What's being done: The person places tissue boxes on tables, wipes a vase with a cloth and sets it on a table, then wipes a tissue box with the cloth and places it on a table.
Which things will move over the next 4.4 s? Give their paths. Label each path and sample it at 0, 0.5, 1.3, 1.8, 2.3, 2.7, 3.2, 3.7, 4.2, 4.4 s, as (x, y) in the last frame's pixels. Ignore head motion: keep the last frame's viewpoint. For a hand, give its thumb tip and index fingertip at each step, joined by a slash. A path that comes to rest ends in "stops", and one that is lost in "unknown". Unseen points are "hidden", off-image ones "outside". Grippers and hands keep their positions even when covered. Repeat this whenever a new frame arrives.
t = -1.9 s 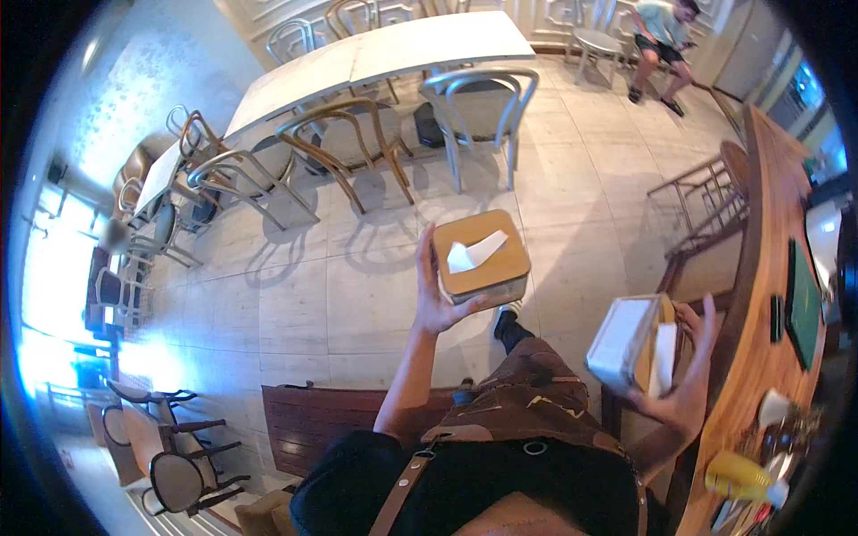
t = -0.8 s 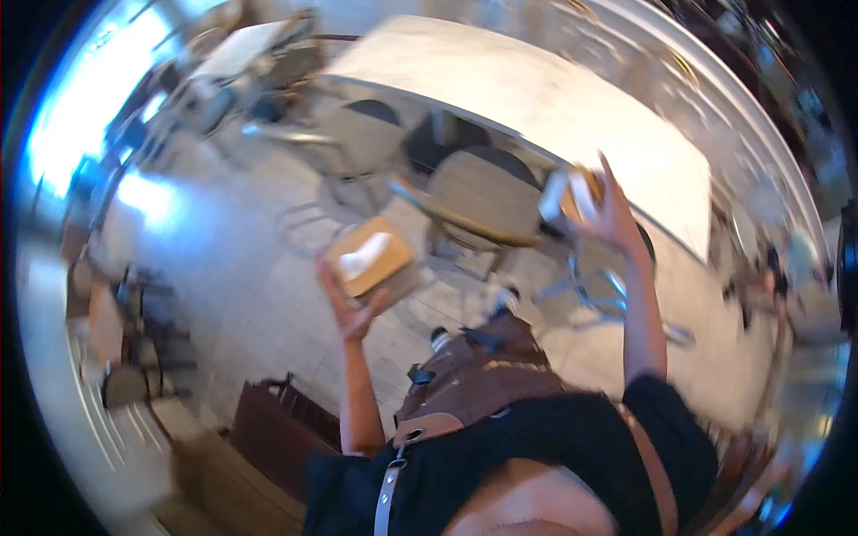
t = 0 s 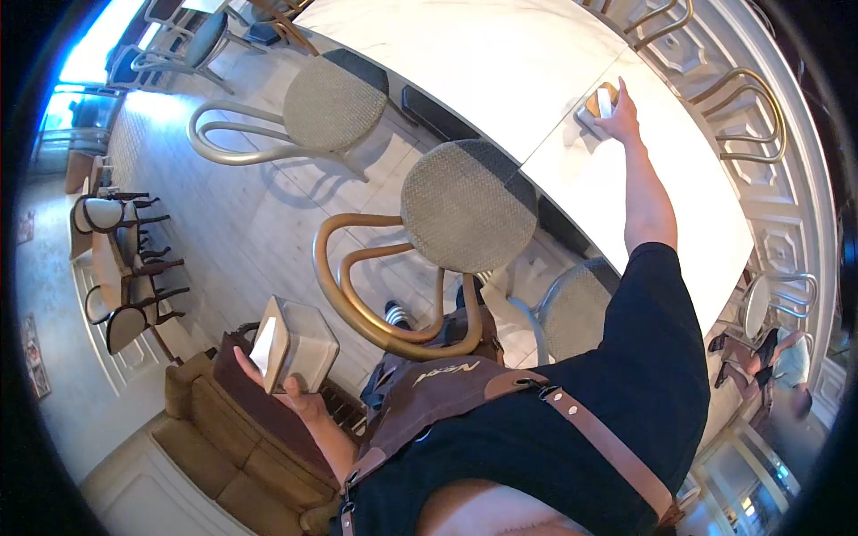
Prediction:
tissue box with wooden lid: (294, 346) (162, 311) (103, 270) (94, 161) (134, 73) (172, 8) outside outside stops
left hand: (289, 379)/(239, 349) (243, 322)/(212, 281) (163, 266)/(147, 247) (118, 173)/(118, 170) (131, 105)/(129, 102) (152, 117)/(152, 119) (155, 124)/(158, 130) (151, 111)/(153, 117) stops
right hand: (597, 120)/(623, 78) (457, 158)/(492, 128) (171, 232)/(183, 241) (136, 142)/(146, 141) (168, 62)/(176, 63) (193, 2)/(206, 1) outside outside stops

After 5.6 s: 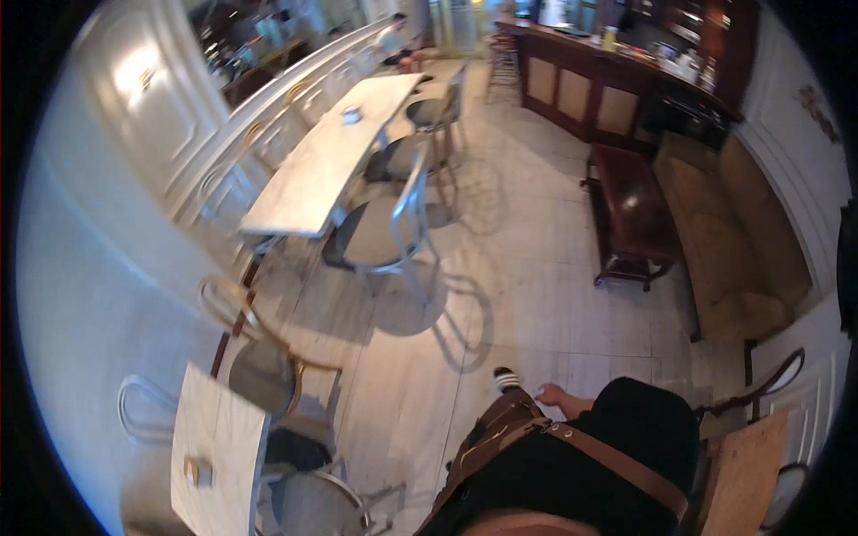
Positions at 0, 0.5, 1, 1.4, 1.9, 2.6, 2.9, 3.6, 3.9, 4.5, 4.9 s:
tissue box with slotted wooden lid: hidden hidden (624, 50) (624, 50) (624, 50) (624, 50) (624, 50) (625, 58) (590, 83) (545, 89) (566, 111)
white vase with artificial plant: hidden hidden (596, 39) (596, 39) (596, 39) (596, 39) (596, 39) (595, 38) (589, 34) (573, 78) (594, 110)
left hand: (446, 485)/(449, 488) (487, 372)/(482, 371) (508, 270)/(499, 276) (547, 114)/(544, 114) (520, 155)/(513, 159) (561, 40)/(561, 39) (589, 37)/(588, 32) (599, 34)/(599, 36) (590, 29)/(589, 32) (574, 75)/(574, 76) (596, 108)/(596, 108)
right hand: (531, 399)/(538, 389) (626, 349)/(629, 350) (613, 309)/(613, 312) (601, 236)/(601, 240) (601, 136)/(603, 139) (624, 55)/(630, 55) (622, 47)/(635, 48) (619, 58)/(631, 60) (583, 79)/(590, 81) (543, 85)/(538, 84) (565, 106)/(557, 104)

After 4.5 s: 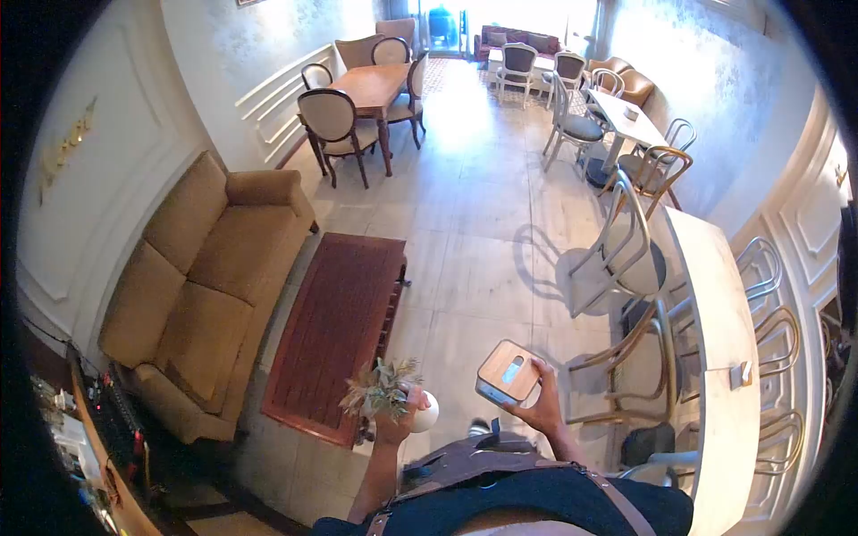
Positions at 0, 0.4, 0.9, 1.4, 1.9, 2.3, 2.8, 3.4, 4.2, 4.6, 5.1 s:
tissue box with slotted wooden lid: (508, 374) (489, 255) (480, 148) (470, 106) (429, 96) (404, 81) (371, 74) (366, 74) hidden hidden hidden
white vase with artificial plant: (413, 407) (402, 301) (411, 165) (415, 136) (401, 104) (375, 96) (377, 91) (377, 89) (442, 104) (465, 144) (501, 197)
left hand: (418, 392)/(413, 400) (404, 284)/(403, 288) (414, 153)/(411, 154) (412, 125)/(409, 127) (401, 96)/(400, 96) (374, 91)/(373, 91) (368, 89)/(368, 90) (377, 83)/(373, 86) (438, 99)/(437, 100) (460, 133)/(465, 141) (493, 188)/(501, 201)
right hand: (506, 403)/(535, 361) (482, 281)/(511, 245) (470, 161)/(501, 145) (469, 113)/(483, 99) (430, 100)/(437, 88) (405, 84)/(411, 76) (370, 77)/(374, 71) (366, 80)/(370, 71) (447, 95)/(441, 108) (466, 128)/(466, 144) (497, 177)/(505, 193)

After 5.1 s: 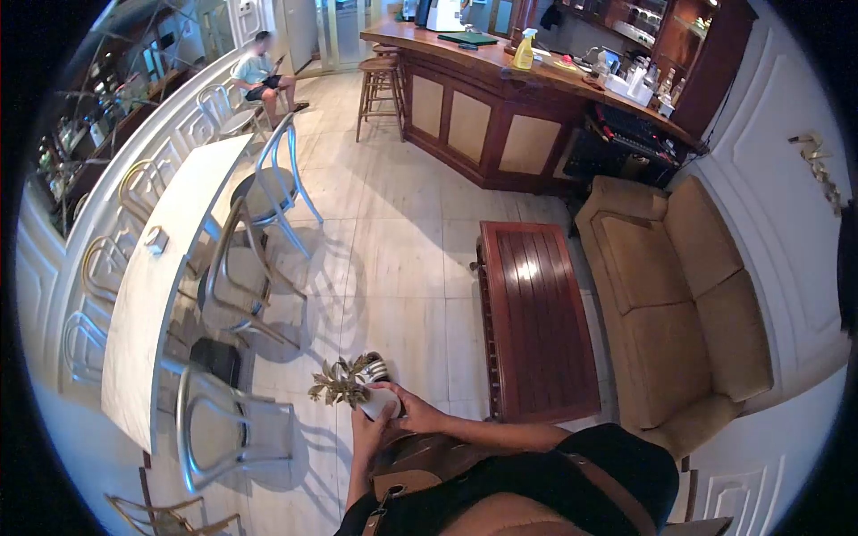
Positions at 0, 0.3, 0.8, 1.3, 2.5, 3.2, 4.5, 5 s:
white vase with artificial plant: (377, 402) (385, 259) (440, 178) (473, 135) (531, 96) (467, 154) outside outside
brown cloth: hidden (592, 83) (592, 83) (592, 83) (552, 100) (455, 147) outside outside
left hand: (390, 404)/(377, 392) (395, 258)/(392, 252) (448, 177)/(446, 177) (479, 136)/(479, 136) (530, 95)/(537, 100) (455, 150)/(470, 159) outside outside
right hand: (383, 425)/(371, 386) (388, 277)/(393, 245) (449, 193)/(447, 178) (535, 89)/(534, 84) (559, 89)/(564, 97) (462, 135)/(468, 149) outside outside

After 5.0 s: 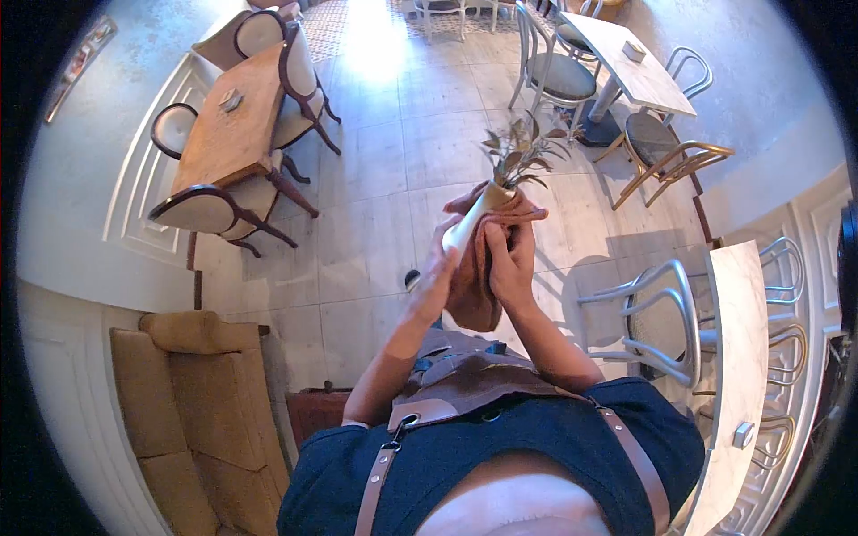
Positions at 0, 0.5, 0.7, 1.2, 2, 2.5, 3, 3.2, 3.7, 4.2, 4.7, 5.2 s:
white vase with artificial plant: (473, 221) (426, 95) (422, 67) (393, 33) (346, 10) (320, 3) outside outside (276, 3) (270, 10) outside outside
brown cloth: (480, 265) (391, 70) (403, 44) outside outside outside outside outside outside outside outside outside
left hand: (436, 236)/(464, 221) (398, 109)/(424, 113) (402, 74)/(428, 81) (382, 28)/(399, 34) (336, 7)/(345, 14) (317, 0)/(322, 7) outside outside (282, 0)/(268, 5) (272, 7)/(263, 14) outside/(271, 2) outside
right hand: (484, 229)/(488, 206) (426, 88)/(420, 86) (436, 62)/(429, 62) (400, 19)/(396, 21) (348, 9)/(344, 9) outside outside outside (281, 9)/(275, 16) (269, 14)/(265, 15) (284, 8)/(282, 6) (286, 5)/(284, 8)

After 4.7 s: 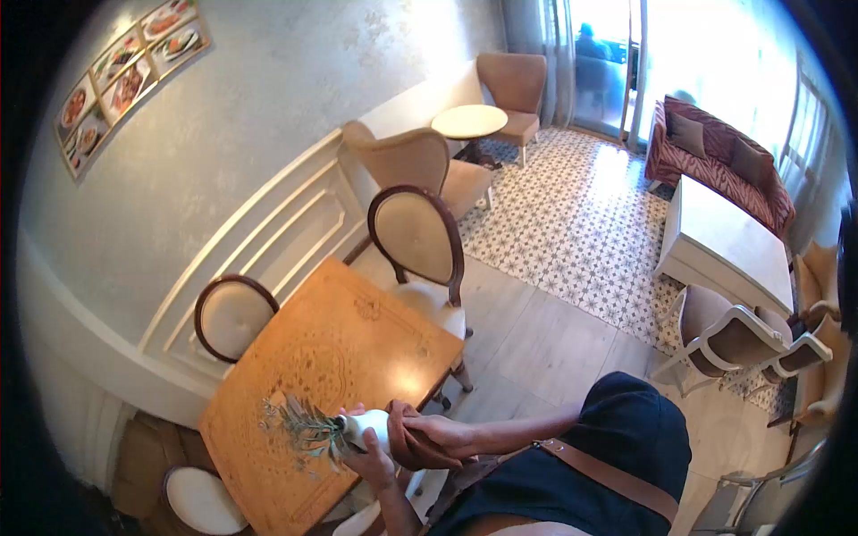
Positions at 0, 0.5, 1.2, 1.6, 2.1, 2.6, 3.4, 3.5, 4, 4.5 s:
white vase with artificial plant: (367, 430) (378, 404) (383, 407) (329, 423) (333, 426) (347, 425) (363, 447) (365, 444) (347, 442) (349, 426)
brown cloth: (413, 438) (421, 428) (402, 396) (406, 398) (352, 423) (366, 409) (371, 426) (367, 423) (353, 426) (381, 441)
left hand: (368, 432)/(348, 411) (383, 407)/(367, 395) (388, 405)/(377, 396) (314, 421)/(318, 406) (333, 427)/(337, 416) (324, 443)/(331, 415) (330, 448)/(354, 420) (325, 446)/(353, 416) (349, 434)/(343, 422) (338, 420)/(335, 416)
right hand: (402, 409)/(392, 414) (409, 403)/(396, 418) (399, 382)/(374, 398) (406, 388)/(393, 395) (361, 447)/(335, 424) (354, 417)/(347, 419) (369, 462)/(353, 446) (362, 458)/(343, 441) (359, 448)/(337, 432) (369, 387)/(351, 401)

